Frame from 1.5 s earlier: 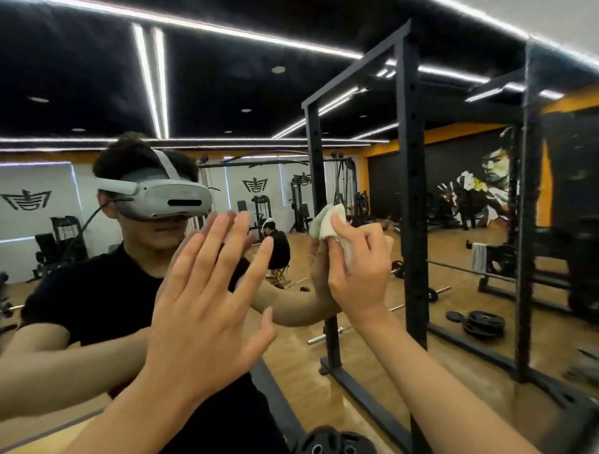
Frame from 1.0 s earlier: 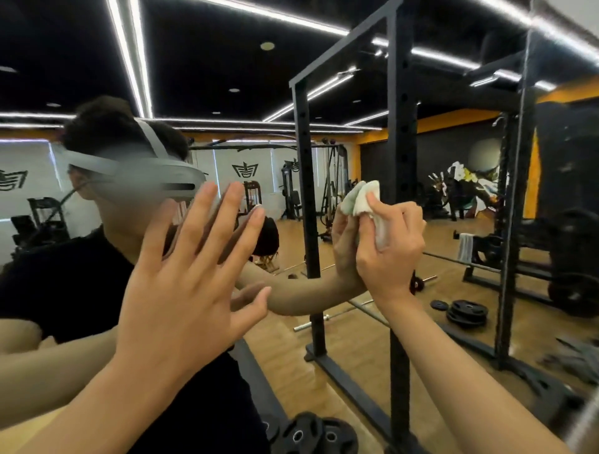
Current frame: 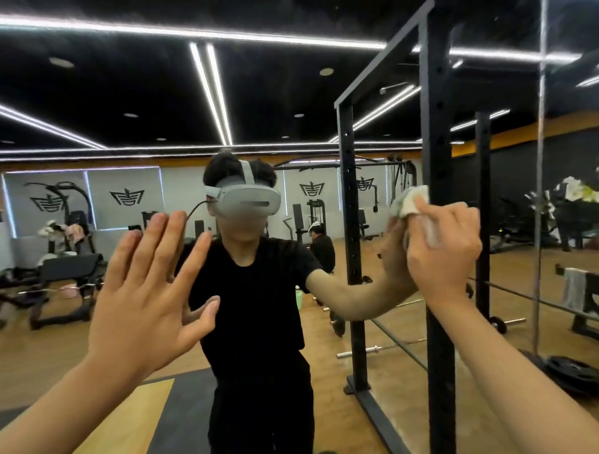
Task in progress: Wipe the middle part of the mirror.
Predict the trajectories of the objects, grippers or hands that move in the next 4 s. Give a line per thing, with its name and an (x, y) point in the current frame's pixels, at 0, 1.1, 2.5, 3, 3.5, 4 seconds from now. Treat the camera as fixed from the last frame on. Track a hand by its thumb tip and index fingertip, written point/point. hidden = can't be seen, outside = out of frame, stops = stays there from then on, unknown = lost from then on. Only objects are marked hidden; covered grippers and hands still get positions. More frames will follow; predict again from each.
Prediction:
small white cloth: (418, 208) (219, 111) (207, 91) (426, 124) (324, 192) (488, 188)
left hand: (212, 291)/(198, 228) (209, 294)/(198, 232) (209, 295)/(199, 234) (207, 296)/(199, 232) (212, 291)/(199, 232) (371, 242)/(373, 182)
right hand: (418, 214)/(422, 204) (239, 129)/(211, 82) (232, 127)/(205, 71) (429, 139)/(445, 95) (335, 204)/(319, 173) (492, 198)/(486, 164)

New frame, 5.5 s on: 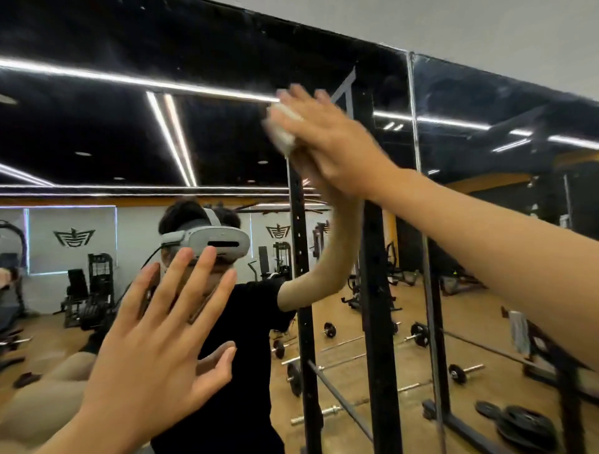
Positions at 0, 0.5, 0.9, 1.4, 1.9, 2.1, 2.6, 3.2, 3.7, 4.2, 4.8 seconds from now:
small white cloth: (284, 126) (145, 92) (350, 107) (369, 235) (328, 295) (400, 297) (366, 434) outside outside (371, 449) outside
left hand: (227, 340)/(222, 268) (227, 341)/(222, 268) (225, 340)/(220, 267) (227, 337)/(221, 266) (223, 334)/(220, 266) (225, 331)/(216, 263) (272, 445)/(285, 367) outside/(316, 442) outside/(317, 440) outside/(314, 435) outside/(312, 437)
right hand: (300, 142)/(278, 110) (170, 123)/(130, 67) (355, 121)/(352, 87) (371, 252)/(362, 216) (335, 306)/(327, 275) (397, 316)/(404, 284) (364, 451)/(382, 414) outside outside outside/(381, 435) outside/(383, 438)

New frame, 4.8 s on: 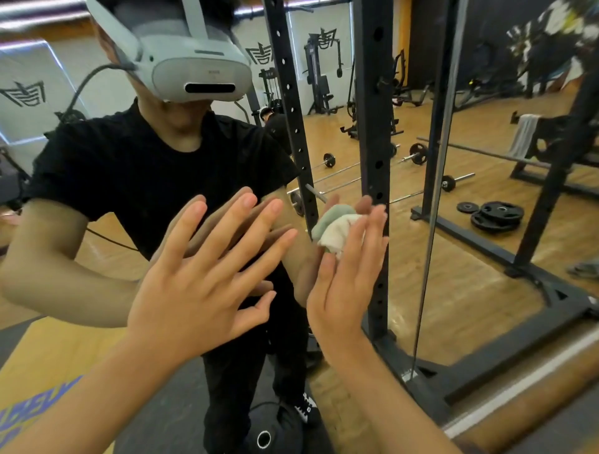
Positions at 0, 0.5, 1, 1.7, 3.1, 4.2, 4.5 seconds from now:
small white cloth: (341, 232) (410, 102) (406, 79) (401, 219) (386, 72) (336, 65) (304, 264)
left hand: (265, 275)/(279, 215) (264, 275)/(277, 213) (264, 273)/(279, 213) (265, 273)/(278, 214) (264, 273)/(279, 213) (159, 271)/(137, 201) (161, 272)/(133, 204)
right hand: (333, 245)/(365, 207) (404, 128)/(436, 85) (401, 106)/(427, 56) (398, 227)/(412, 188) (384, 96)/(401, 47) (325, 92)/(329, 40) (297, 265)/(295, 236)

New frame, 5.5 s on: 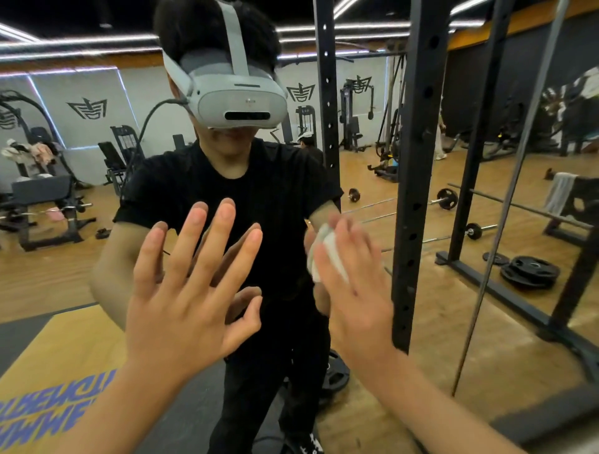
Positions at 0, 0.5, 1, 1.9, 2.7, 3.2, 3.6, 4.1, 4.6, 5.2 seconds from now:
small white cloth: (329, 255) (320, 257) (318, 238) (261, 150) (167, 331) (110, 339) (107, 235) (84, 274) (39, 260) outside
left hand: (247, 281)/(245, 221) (248, 282)/(244, 224) (249, 282)/(246, 221) (69, 331)/(21, 257) (75, 329)/(21, 261) (68, 329)/(24, 261) (48, 333)/(24, 264) (14, 337)/(4, 272) outside outside
right hand: (326, 267)/(319, 232) (318, 269)/(319, 235) (317, 240)/(316, 203) (259, 174)/(255, 118) (183, 330)/(139, 307) (114, 347)/(91, 316) (118, 263)/(91, 219) (101, 291)/(55, 260) (36, 283)/(21, 238) outside

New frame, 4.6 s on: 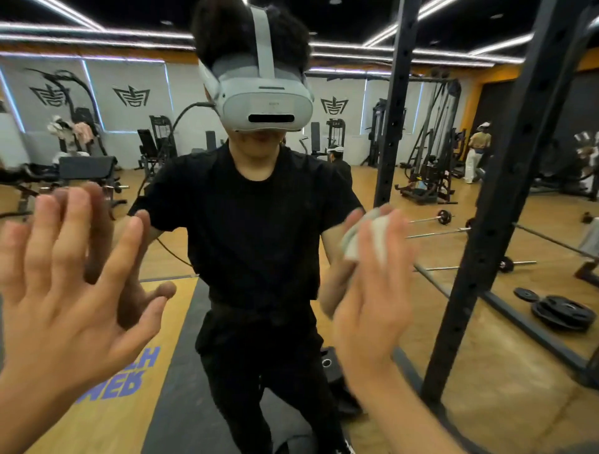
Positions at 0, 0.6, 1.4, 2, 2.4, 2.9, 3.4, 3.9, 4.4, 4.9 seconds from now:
small white cloth: (372, 238) (226, 301) (344, 177) (279, 155) (286, 265) (301, 315) (281, 310) (241, 278) (245, 281) (250, 283)
left hand: (161, 280)/(132, 212) (164, 281)/(137, 214) (156, 284)/(133, 218) (158, 284)/(136, 219) (157, 285)/(138, 221) (157, 287)/(136, 222) (158, 289)/(134, 225) (159, 291)/(134, 223) (164, 289)/(142, 226) (153, 319)/(141, 238)
right hand: (356, 254)/(366, 219) (222, 310)/(211, 279) (346, 203)/(353, 150) (281, 180)/(277, 140) (290, 269)/(264, 242) (310, 313)/(280, 293) (290, 301)/(261, 289) (245, 282)/(229, 257) (242, 286)/(236, 260) (231, 302)/(260, 260)

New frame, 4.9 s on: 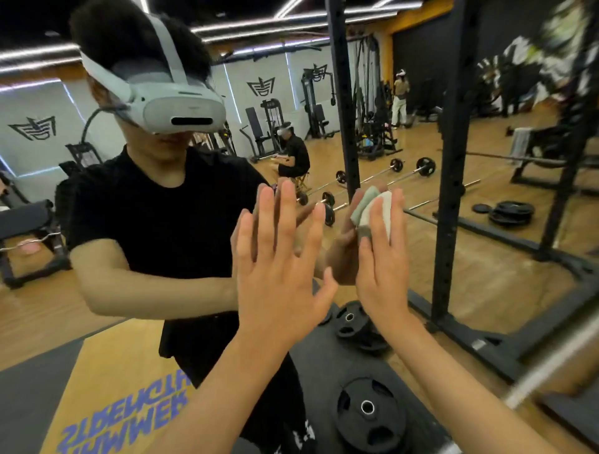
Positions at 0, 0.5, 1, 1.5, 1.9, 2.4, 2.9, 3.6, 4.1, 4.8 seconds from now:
small white cloth: (378, 212) (367, 229) (324, 225) (297, 243) (265, 268) (290, 231) (306, 179) (285, 235) (262, 262) (277, 219)
left hand: (321, 260)/(311, 196) (163, 315)/(136, 252) (165, 313)/(135, 256) stops
right hand: (367, 231)/(379, 194) (364, 240)/(390, 212) (329, 240)/(331, 210) (308, 255)/(303, 227) (272, 269)/(258, 250) (294, 233)/(267, 215) (315, 195)/(308, 157) (278, 251)/(272, 226) (266, 274)/(259, 252) (274, 227)/(258, 209)

